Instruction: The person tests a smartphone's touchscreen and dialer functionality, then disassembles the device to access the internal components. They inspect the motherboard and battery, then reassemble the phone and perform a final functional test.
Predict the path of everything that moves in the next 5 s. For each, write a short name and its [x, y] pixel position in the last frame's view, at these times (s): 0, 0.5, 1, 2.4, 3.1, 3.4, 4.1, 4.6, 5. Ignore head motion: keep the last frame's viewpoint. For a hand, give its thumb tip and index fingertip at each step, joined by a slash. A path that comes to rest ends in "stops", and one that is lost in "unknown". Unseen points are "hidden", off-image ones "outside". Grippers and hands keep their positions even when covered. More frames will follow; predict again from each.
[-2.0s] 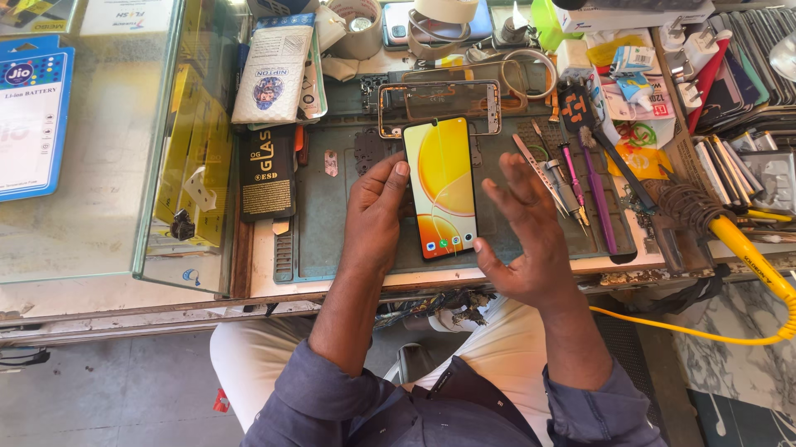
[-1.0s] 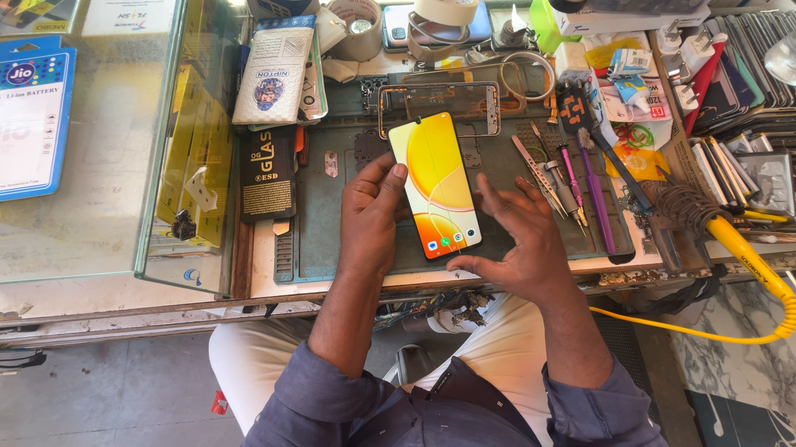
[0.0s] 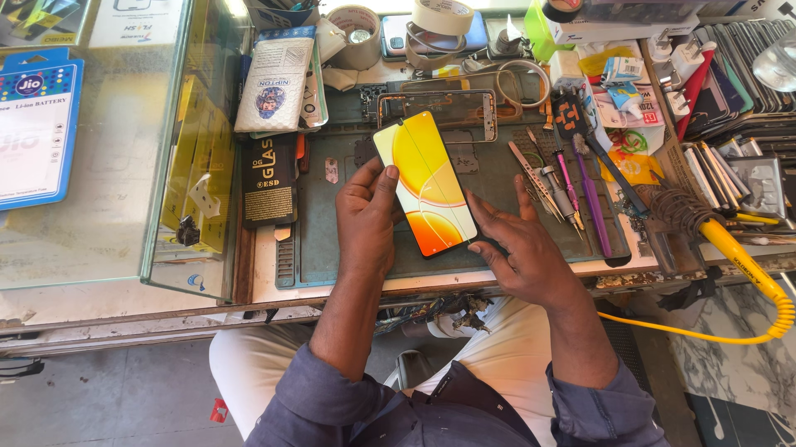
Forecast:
smartphone with back cover removed: [425, 185] [426, 185] [427, 187] [438, 196] [432, 195] [437, 190] [439, 193] [432, 194] [431, 192]
left hand: [391, 169]/[398, 155] [396, 167]/[401, 152] [465, 188]/[402, 151] [467, 190]/[421, 150] [368, 170]/[410, 150] [365, 171]/[403, 151] [361, 172]/[414, 150] [348, 173]/[408, 151] [349, 176]/[408, 152]
right hand: [469, 249]/[468, 189] [456, 261]/[465, 196] [465, 261]/[463, 203] [518, 135]/[522, 134] [540, 165]/[533, 160] [490, 204]/[469, 199] [476, 208]/[478, 192] [456, 258]/[444, 242] [455, 259]/[447, 249]

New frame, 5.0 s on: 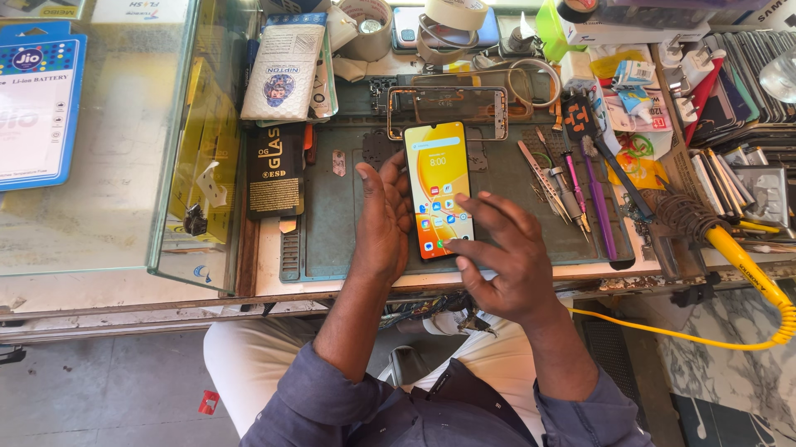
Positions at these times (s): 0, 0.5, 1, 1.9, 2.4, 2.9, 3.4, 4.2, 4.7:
right hand: [461, 258]/[453, 248] [470, 253]/[458, 244] [462, 241]/[455, 215] [445, 229]/[448, 192] [466, 214]/[465, 191] [462, 218]/[457, 191] [446, 235]/[439, 205] [459, 225]/[453, 197] [439, 239]/[433, 206]

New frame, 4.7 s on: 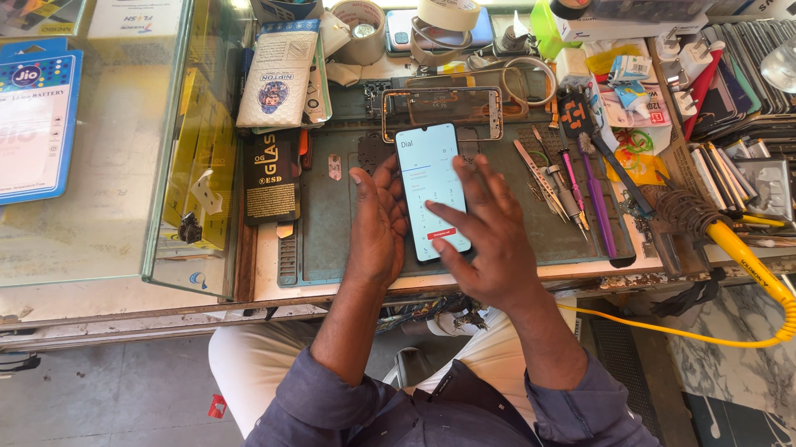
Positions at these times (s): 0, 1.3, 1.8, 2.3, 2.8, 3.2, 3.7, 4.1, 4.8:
right hand: [434, 240]/[428, 207] [461, 224]/[447, 208] [463, 223]/[446, 208] [477, 217]/[462, 209] [456, 235]/[437, 225] [463, 226]/[446, 219] [468, 227]/[451, 224] [464, 249]/[449, 251] [476, 240]/[455, 240]

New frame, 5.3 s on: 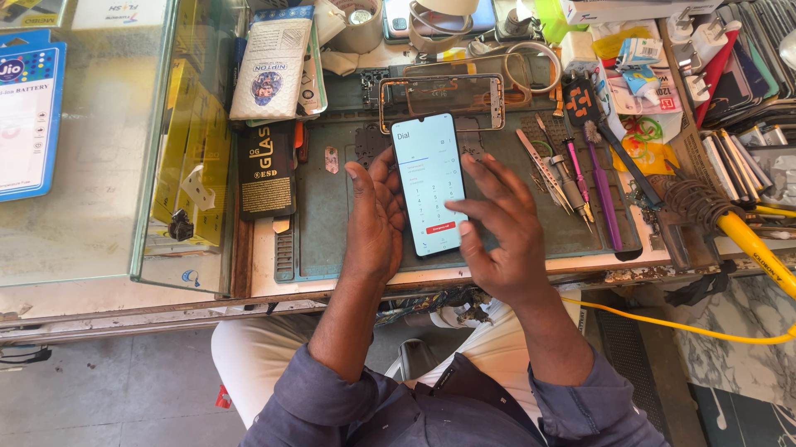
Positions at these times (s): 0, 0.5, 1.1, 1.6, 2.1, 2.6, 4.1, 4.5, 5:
smartphone with back cover removed: [430, 185] [430, 186] [431, 187] [431, 187] [429, 186] [432, 187] [429, 206] [427, 200] [425, 201]
left hand: [348, 167]/[405, 144] [346, 167]/[408, 143] [347, 168]/[406, 143] [347, 169]/[408, 142] [348, 168]/[407, 143] [349, 172]/[409, 142] [434, 236]/[431, 136] [419, 178]/[419, 153] [423, 180]/[423, 174]
right hand: [462, 222]/[450, 208] [425, 242]/[429, 190] [440, 228]/[449, 188] [441, 226]/[446, 203] [442, 224]/[448, 206] [456, 207]/[474, 175] [433, 248]/[454, 193] [427, 246]/[466, 171] [427, 249]/[463, 177]

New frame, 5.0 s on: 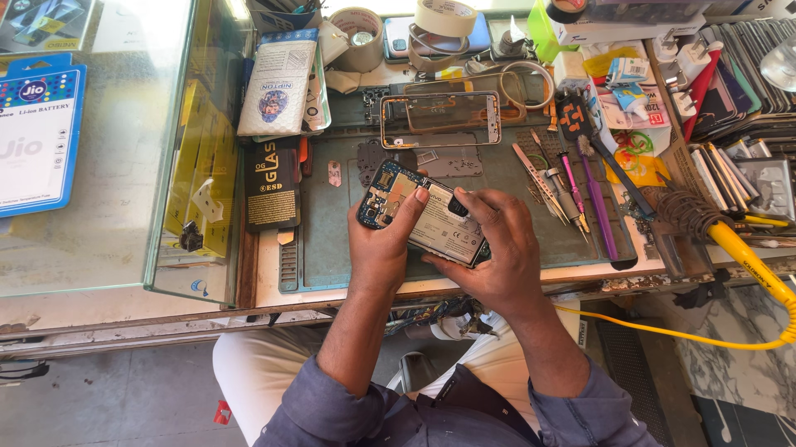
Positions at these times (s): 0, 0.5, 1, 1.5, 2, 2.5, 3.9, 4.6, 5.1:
smartphone with back cover removed: [424, 214] [425, 214] [425, 215] [417, 212] [419, 212] [435, 201] [450, 192] [437, 203] [429, 210]
left hand: [422, 193]/[422, 188] [426, 197]/[424, 180] [412, 187]/[422, 178] [393, 182]/[402, 170] [395, 184]/[404, 172] [441, 220]/[424, 167] [456, 219]/[427, 161] [430, 203]/[433, 187] [425, 193]/[432, 191]
right hand: [427, 261]/[461, 191] [427, 260]/[461, 191] [426, 262]/[462, 189] [422, 279]/[467, 179] [425, 267]/[471, 175] [442, 256]/[476, 179] [489, 234]/[463, 199] [439, 256]/[473, 182] [430, 263]/[465, 188]

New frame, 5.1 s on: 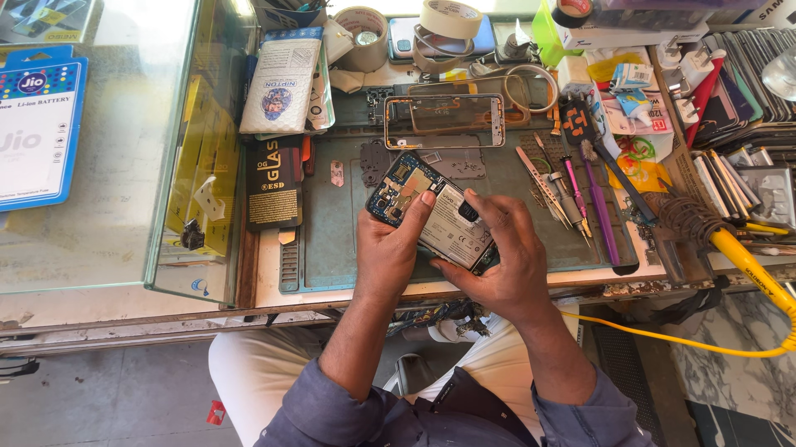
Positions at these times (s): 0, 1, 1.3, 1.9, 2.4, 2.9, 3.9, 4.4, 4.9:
smartphone with back cover removed: [434, 212] [430, 230] [426, 233] [420, 233] [431, 236] stops
left hand: [430, 196]/[437, 193] [403, 225]/[397, 154] [407, 200]/[400, 163] [397, 203]/[391, 182] [393, 188]/[384, 178] stops
right hand: [433, 266]/[471, 191] [469, 274]/[446, 224] [459, 274]/[438, 225] [458, 249]/[446, 238] [447, 237]/[444, 229] [444, 238]/[447, 226] [449, 238]/[454, 227] stops

